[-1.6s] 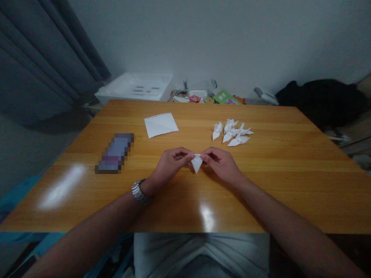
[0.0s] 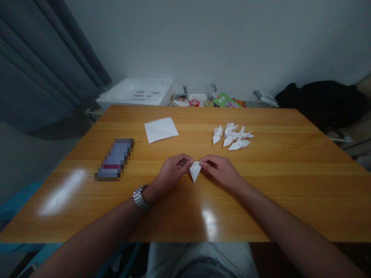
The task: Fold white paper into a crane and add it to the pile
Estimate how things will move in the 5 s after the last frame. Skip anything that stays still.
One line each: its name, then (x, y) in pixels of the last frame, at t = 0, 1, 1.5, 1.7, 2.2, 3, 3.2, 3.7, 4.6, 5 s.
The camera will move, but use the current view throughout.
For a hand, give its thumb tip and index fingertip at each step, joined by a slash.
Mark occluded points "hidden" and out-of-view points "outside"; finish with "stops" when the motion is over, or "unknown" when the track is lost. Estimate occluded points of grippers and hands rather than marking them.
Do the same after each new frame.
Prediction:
left hand: (193, 162)/(193, 165) (193, 174)/(198, 168) (194, 173)/(196, 162) (195, 173)/(196, 161) (195, 165)/(193, 166) (191, 171)/(196, 164) (192, 171)/(199, 167) (192, 172)/(198, 165) (195, 176)/(199, 171) (196, 176)/(197, 173)
right hand: (200, 163)/(199, 167) (201, 165)/(201, 164) (202, 160)/(201, 161) (203, 160)/(200, 159) (201, 167)/(197, 162) (205, 168)/(205, 168) (205, 170)/(202, 171) (205, 179)/(202, 174) (204, 177)/(201, 175) (204, 176)/(201, 174)

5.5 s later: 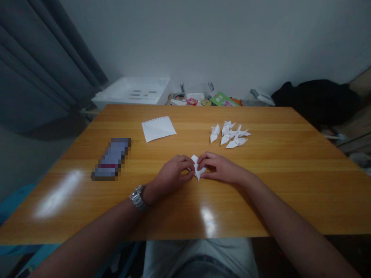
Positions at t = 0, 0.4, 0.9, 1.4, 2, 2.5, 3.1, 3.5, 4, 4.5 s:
partly folded white paper: (197, 168) (197, 167) (197, 167) (196, 166) (196, 160) (195, 157) (194, 157) (195, 161) (194, 162) (191, 164)
left hand: (194, 173)/(194, 173) (193, 167)/(194, 166) (191, 167)/(195, 164) (192, 163)/(193, 163) (190, 159)/(190, 161) (191, 155)/(191, 150) (189, 152)/(188, 149) (188, 157)/(185, 157) (188, 160)/(188, 159) (174, 153)/(172, 149)
right hand: (202, 176)/(198, 172) (202, 172)/(196, 168) (201, 164)/(198, 166) (200, 161)/(200, 164) (199, 158)/(201, 158) (198, 158)/(196, 153) (198, 158)/(196, 152) (199, 160)/(196, 153) (201, 160)/(196, 156) (194, 160)/(191, 158)

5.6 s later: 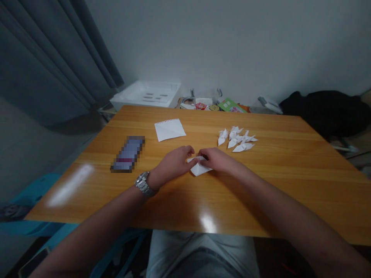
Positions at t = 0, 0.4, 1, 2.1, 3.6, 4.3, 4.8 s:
left hand: (198, 159)/(194, 155) (201, 161)/(200, 159) (202, 160)/(203, 158) (200, 164)/(204, 159) stops
right hand: (202, 161)/(200, 161) (204, 161)/(202, 160) (206, 163)/(203, 159) (210, 164)/(208, 159) (208, 164)/(208, 162) (211, 158)/(208, 160) (214, 154)/(211, 162)

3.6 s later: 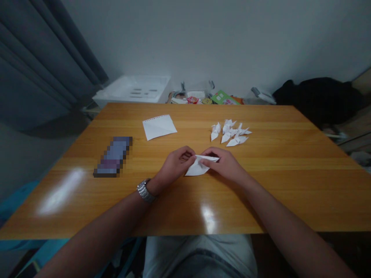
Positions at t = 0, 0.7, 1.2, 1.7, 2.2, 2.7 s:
partly folded white paper: (199, 165) (199, 164) (200, 164) (200, 168) (197, 172) (196, 172)
right hand: (202, 161)/(202, 159) (205, 155)/(202, 157) (207, 151)/(205, 158) (204, 158)/(200, 160) (203, 160)/(200, 167) (200, 161)/(196, 164)

